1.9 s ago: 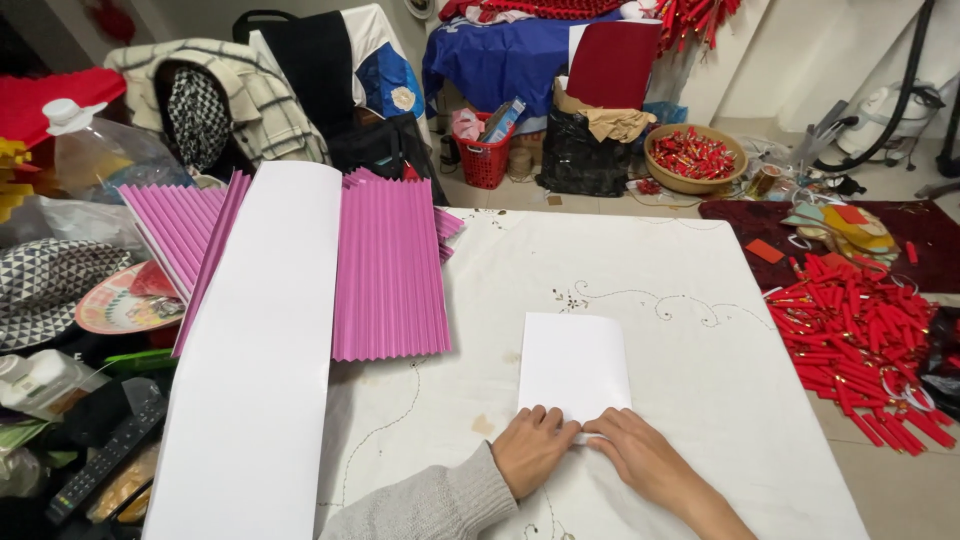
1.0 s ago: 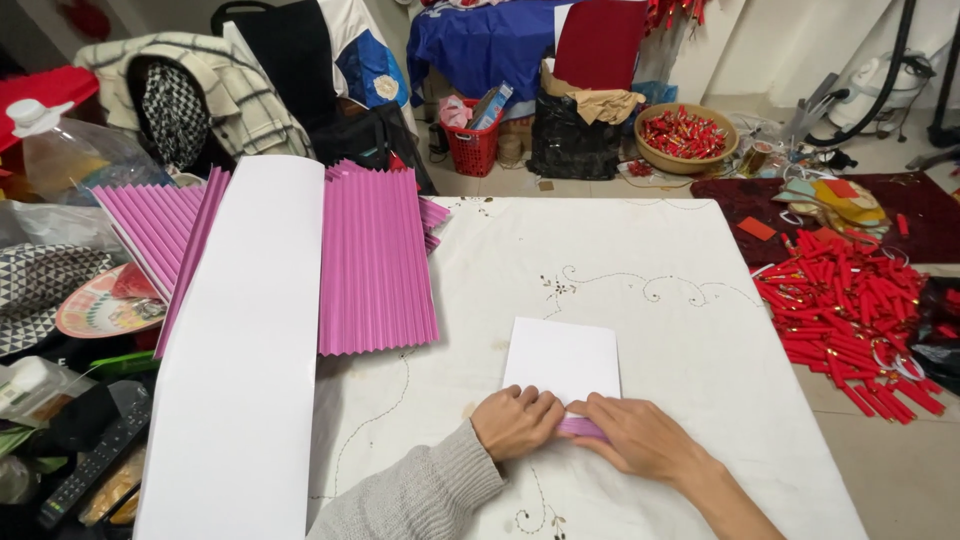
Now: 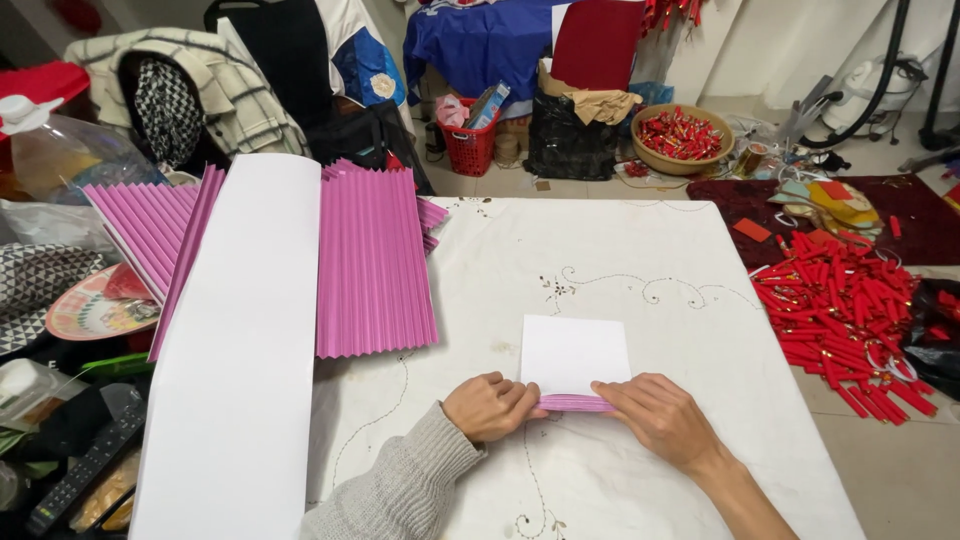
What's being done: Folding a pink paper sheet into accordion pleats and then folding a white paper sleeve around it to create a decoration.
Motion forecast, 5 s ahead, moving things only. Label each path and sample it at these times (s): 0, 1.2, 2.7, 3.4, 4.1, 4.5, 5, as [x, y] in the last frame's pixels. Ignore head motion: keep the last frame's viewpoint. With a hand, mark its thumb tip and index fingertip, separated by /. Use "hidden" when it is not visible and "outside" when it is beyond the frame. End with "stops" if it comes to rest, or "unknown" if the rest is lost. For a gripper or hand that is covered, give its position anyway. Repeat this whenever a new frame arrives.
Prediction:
pink and white partly pleated paper sheet: [576, 364] [578, 370] [583, 359] [565, 367] [567, 367] [542, 376] [583, 413]
left hand: [546, 412]/[526, 396] [531, 410]/[541, 382] [584, 431]/[596, 416] [553, 432]/[550, 418] [561, 432]/[563, 408] [565, 415]/[559, 412] [594, 454]/[559, 394]
right hand: [610, 404]/[597, 386] [624, 406]/[599, 394] [603, 408]/[601, 393] [578, 436]/[570, 427] [572, 434]/[567, 424] [582, 431]/[578, 422] [599, 409]/[602, 428]

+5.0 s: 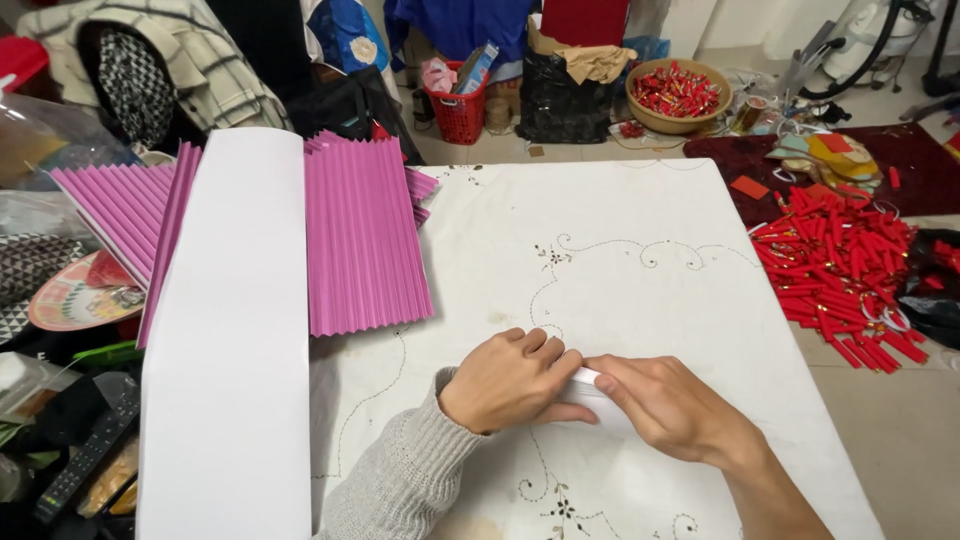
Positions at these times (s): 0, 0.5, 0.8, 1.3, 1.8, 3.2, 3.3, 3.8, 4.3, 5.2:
pink and white partly pleated paper sheet: [585, 381] [589, 398] [589, 394] [592, 394] [588, 391] [586, 375] [588, 373] [610, 364] [613, 359] [609, 389]
left hand: [596, 421]/[560, 363] [591, 428]/[567, 378] [586, 419]/[547, 382] [589, 415]/[548, 383] [587, 409]/[567, 377] [574, 398]/[524, 383] [581, 389]/[534, 370] [596, 373]/[591, 360] [609, 378]/[580, 361] [593, 404]/[571, 379]
right hand: [601, 377]/[604, 396] [593, 414]/[586, 387] [603, 420]/[589, 374] [601, 415]/[590, 383] [601, 411]/[587, 373] [630, 392]/[627, 366] [632, 391]/[629, 365] [618, 388]/[613, 360] [654, 372]/[644, 341] [645, 410]/[643, 370]

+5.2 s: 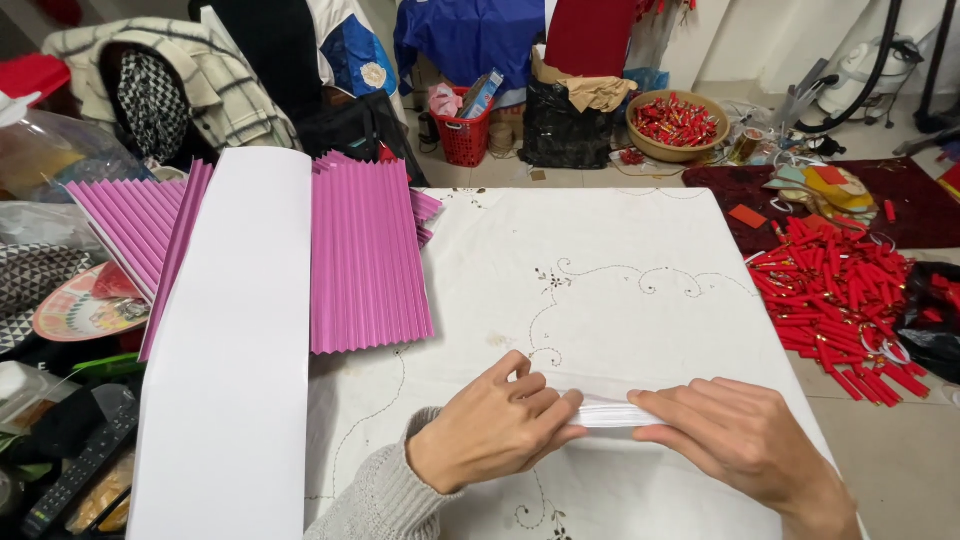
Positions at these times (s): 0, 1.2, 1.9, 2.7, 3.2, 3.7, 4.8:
pink and white partly pleated paper sheet: [603, 413] [596, 423] [591, 417] [582, 433] stops
left hand: [588, 427]/[566, 402] [597, 403]/[550, 419] [587, 409]/[546, 419] [582, 404]/[544, 420] stops
right hand: [639, 434]/[637, 394] [572, 438]/[604, 442] [567, 438]/[604, 445] [566, 446]/[594, 440] [561, 450]/[593, 440] [567, 441]/[600, 444] [561, 446]/[592, 439]

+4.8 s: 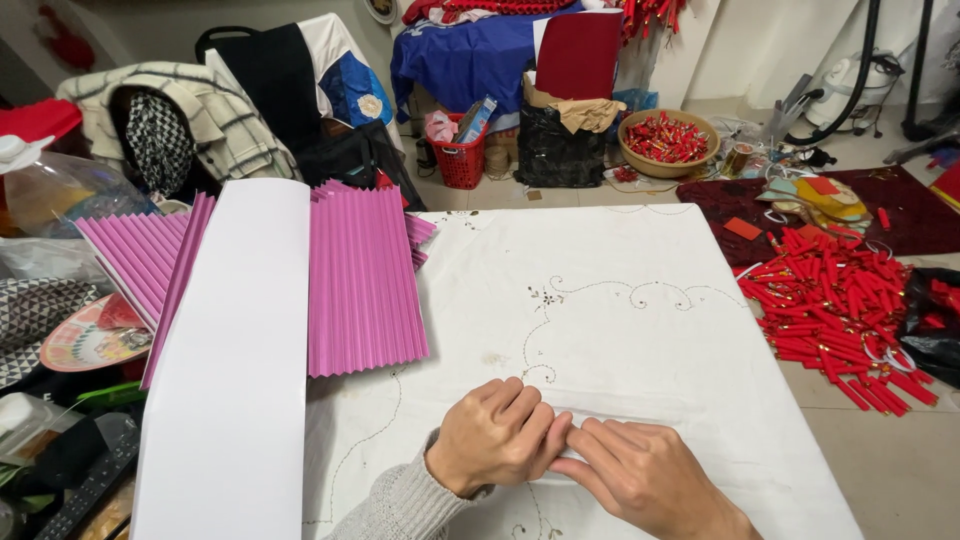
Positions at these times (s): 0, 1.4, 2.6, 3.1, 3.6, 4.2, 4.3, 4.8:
pink and white partly pleated paper sheet: [569, 447] [600, 329] [569, 310] [546, 349] [541, 348] [540, 334] [539, 335] [549, 341]
left hand: [567, 415]/[532, 431] [567, 372]/[537, 376] [603, 420]/[589, 376] [526, 398]/[531, 399] [530, 401]/[529, 388] [543, 391]/[539, 379] [549, 389]/[538, 375] [556, 392]/[550, 369]
right hand: [551, 458]/[581, 451] [604, 375]/[601, 380] [607, 350]/[598, 334] [579, 402]/[559, 400] [555, 403]/[562, 391] [553, 378]/[565, 380] [553, 376]/[567, 379] [554, 381]/[574, 390]

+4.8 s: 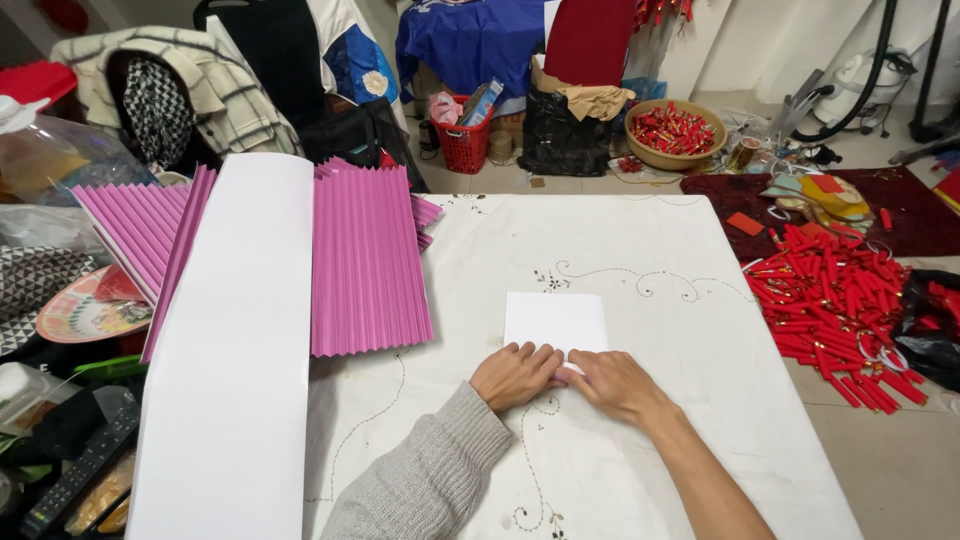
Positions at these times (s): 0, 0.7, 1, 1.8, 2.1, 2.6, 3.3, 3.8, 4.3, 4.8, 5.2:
pink and white partly pleated paper sheet: [557, 328] [566, 377] [578, 379] [574, 387] [564, 418] [550, 462] [548, 486] [540, 462] [542, 451] [553, 461] [596, 462]
left hand: [561, 379]/[556, 356] [569, 390]/[524, 359] [572, 392]/[532, 359] [587, 407]/[547, 367] [584, 449]/[523, 404] [543, 422]/[537, 415] [536, 452]/[518, 446] [535, 452]/[508, 420] [551, 481]/[514, 412] [537, 457]/[515, 428] [587, 468]/[582, 432]
right hand: [561, 368]/[580, 378] [585, 383]/[584, 357] [606, 406]/[596, 358] [603, 409]/[601, 377] [590, 444]/[593, 415] [550, 478]/[562, 448] [543, 507]/[555, 468] [557, 520]/[566, 472] [569, 528]/[573, 471] [576, 514]/[580, 461] [617, 478]/[617, 439]

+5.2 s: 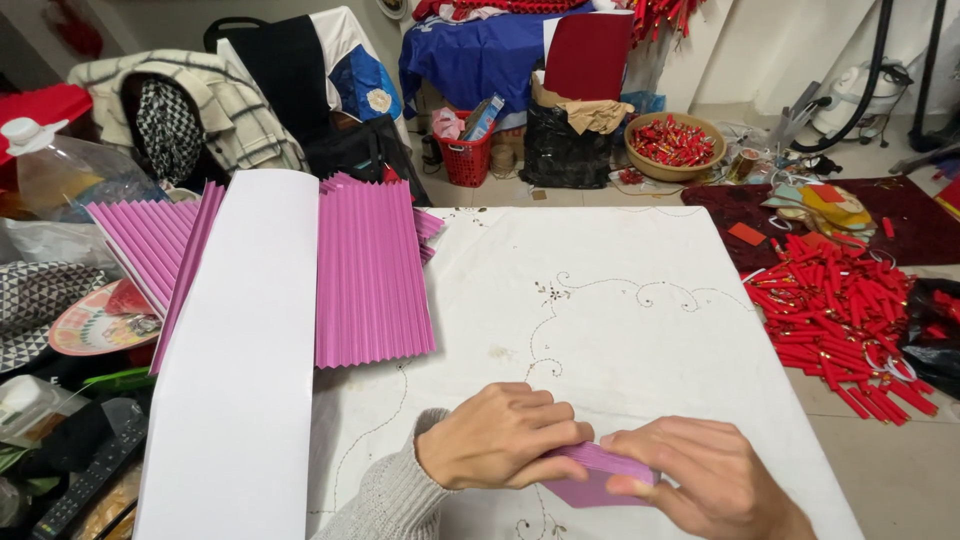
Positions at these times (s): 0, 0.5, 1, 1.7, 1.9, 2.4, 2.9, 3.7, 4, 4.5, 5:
pink and white partly pleated paper sheet: [593, 469] [628, 352] [566, 307] [569, 334] [564, 340] [562, 338] [558, 341] [558, 338] [558, 335] [562, 336] [582, 367]
left hand: [584, 475]/[578, 440] [573, 369]/[572, 349] [546, 352]/[548, 364] [554, 396]/[540, 373] [550, 389]/[539, 376] [550, 387]/[542, 373] [550, 393]/[552, 384] [547, 383]/[551, 372] [549, 378]/[554, 370] [544, 376]/[558, 367] [564, 367]/[571, 353]
right hand: [612, 485]/[613, 446] [618, 390]/[623, 372] [580, 369]/[564, 359] [580, 381]/[580, 370] [577, 395]/[574, 384] [575, 392]/[573, 382] [581, 400]/[572, 386] [579, 387]/[573, 381] [579, 380]/[574, 378] [574, 390]/[572, 385] [597, 374]/[583, 376]

